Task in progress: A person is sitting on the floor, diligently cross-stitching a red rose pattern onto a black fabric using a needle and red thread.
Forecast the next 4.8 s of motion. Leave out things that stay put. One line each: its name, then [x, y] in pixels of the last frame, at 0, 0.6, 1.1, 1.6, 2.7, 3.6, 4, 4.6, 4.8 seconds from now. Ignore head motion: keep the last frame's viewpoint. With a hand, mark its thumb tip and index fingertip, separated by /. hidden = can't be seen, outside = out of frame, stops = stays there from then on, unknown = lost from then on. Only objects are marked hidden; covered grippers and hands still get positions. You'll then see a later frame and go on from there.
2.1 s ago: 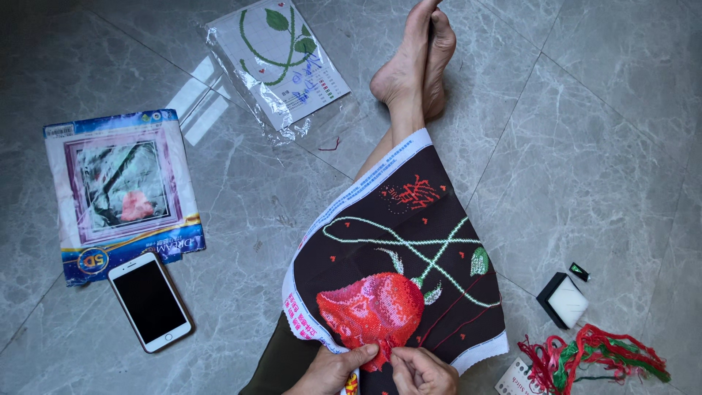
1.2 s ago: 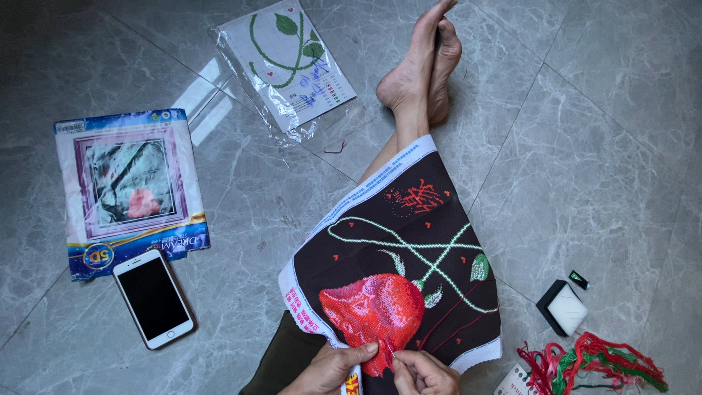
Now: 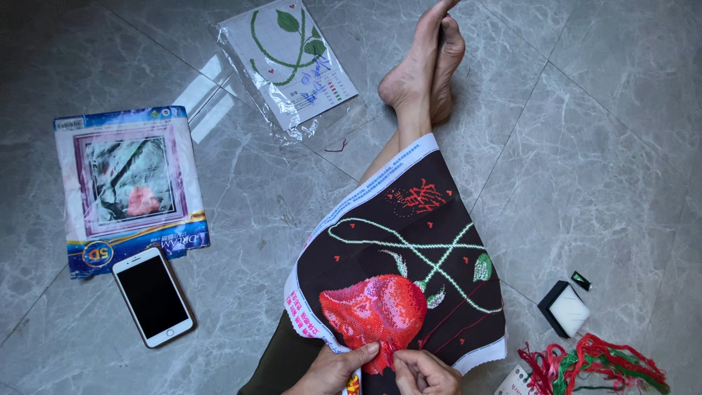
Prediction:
right hand: [398, 362]/[392, 359] [396, 359]/[394, 357] [397, 357]/[394, 357] [395, 352]/[391, 353] [396, 349]/[393, 346] stops

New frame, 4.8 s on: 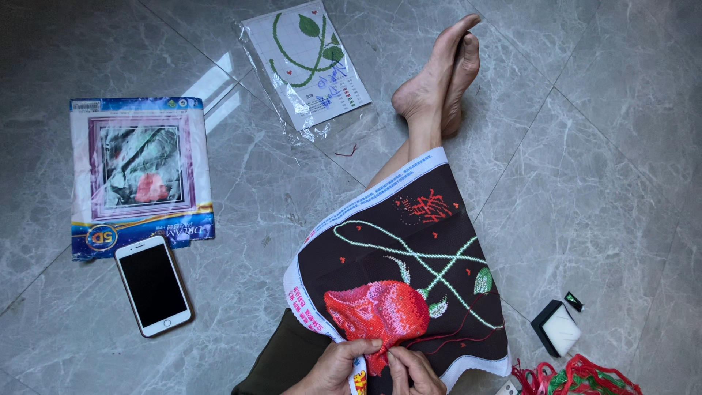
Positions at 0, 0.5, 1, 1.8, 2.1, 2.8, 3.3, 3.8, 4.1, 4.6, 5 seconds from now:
needle with red thread: [387, 349] [386, 350] [387, 348] [387, 348] [385, 350] [379, 337] [389, 263] [539, 166] [489, 222] [396, 326] [406, 288]
left hand: [381, 345]/[380, 333] [382, 345]/[380, 331] [383, 344]/[381, 335] [381, 344]/[379, 324] [382, 346]/[379, 325] [378, 338]/[371, 308] stops
right hand: [392, 353]/[391, 349] [391, 352]/[389, 350] [391, 354]/[390, 348] [392, 354]/[389, 349] [390, 354]/[390, 351] [383, 336]/[382, 337] [389, 251]/[390, 260] [595, 137]/[585, 136] [652, 184]/[647, 170] [399, 322]/[398, 326] [409, 290]/[408, 291]

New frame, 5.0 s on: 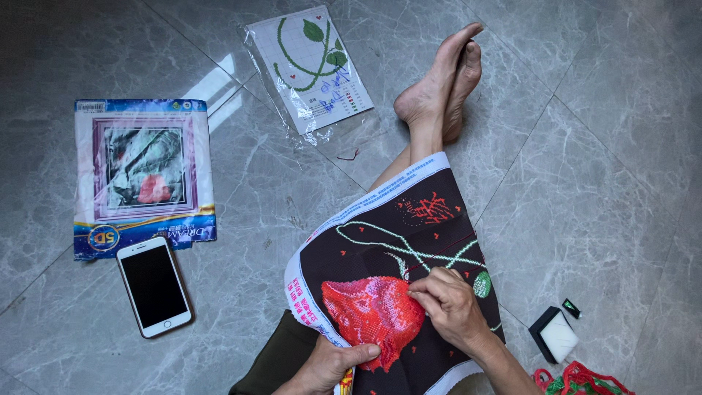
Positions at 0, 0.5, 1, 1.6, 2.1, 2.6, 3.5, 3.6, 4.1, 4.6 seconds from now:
needle with red thread: [408, 291] [410, 321] [396, 303] [415, 320] [406, 329] [401, 336] [390, 350] stops
left hand: [378, 349]/[369, 308] [380, 347]/[369, 304] [384, 349]/[372, 309] [375, 333]/[368, 302] [375, 338]/[370, 306] [382, 348]/[373, 311] [378, 342]/[371, 308] stops
right hand: [411, 292]/[410, 293] [411, 323]/[410, 320] [399, 303]/[399, 307] [417, 322]/[416, 320] [404, 331]/[405, 336] [380, 387]/[376, 370] [396, 357]/[390, 349] stops

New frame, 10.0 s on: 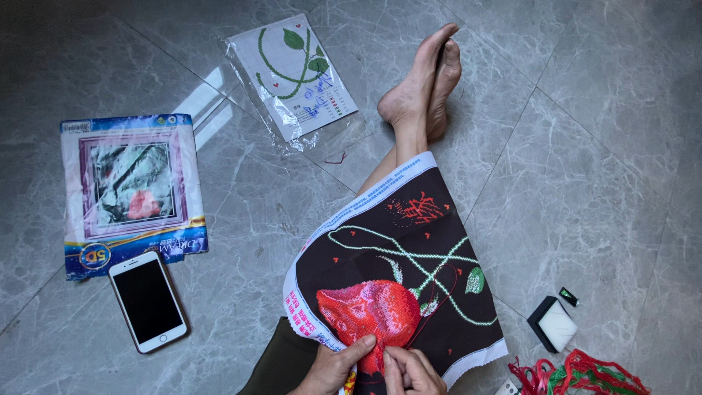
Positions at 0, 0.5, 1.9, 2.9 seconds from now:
left hand: [373, 338]/[366, 312] [377, 340]/[374, 318] [383, 340]/[377, 318] [387, 344]/[384, 337]

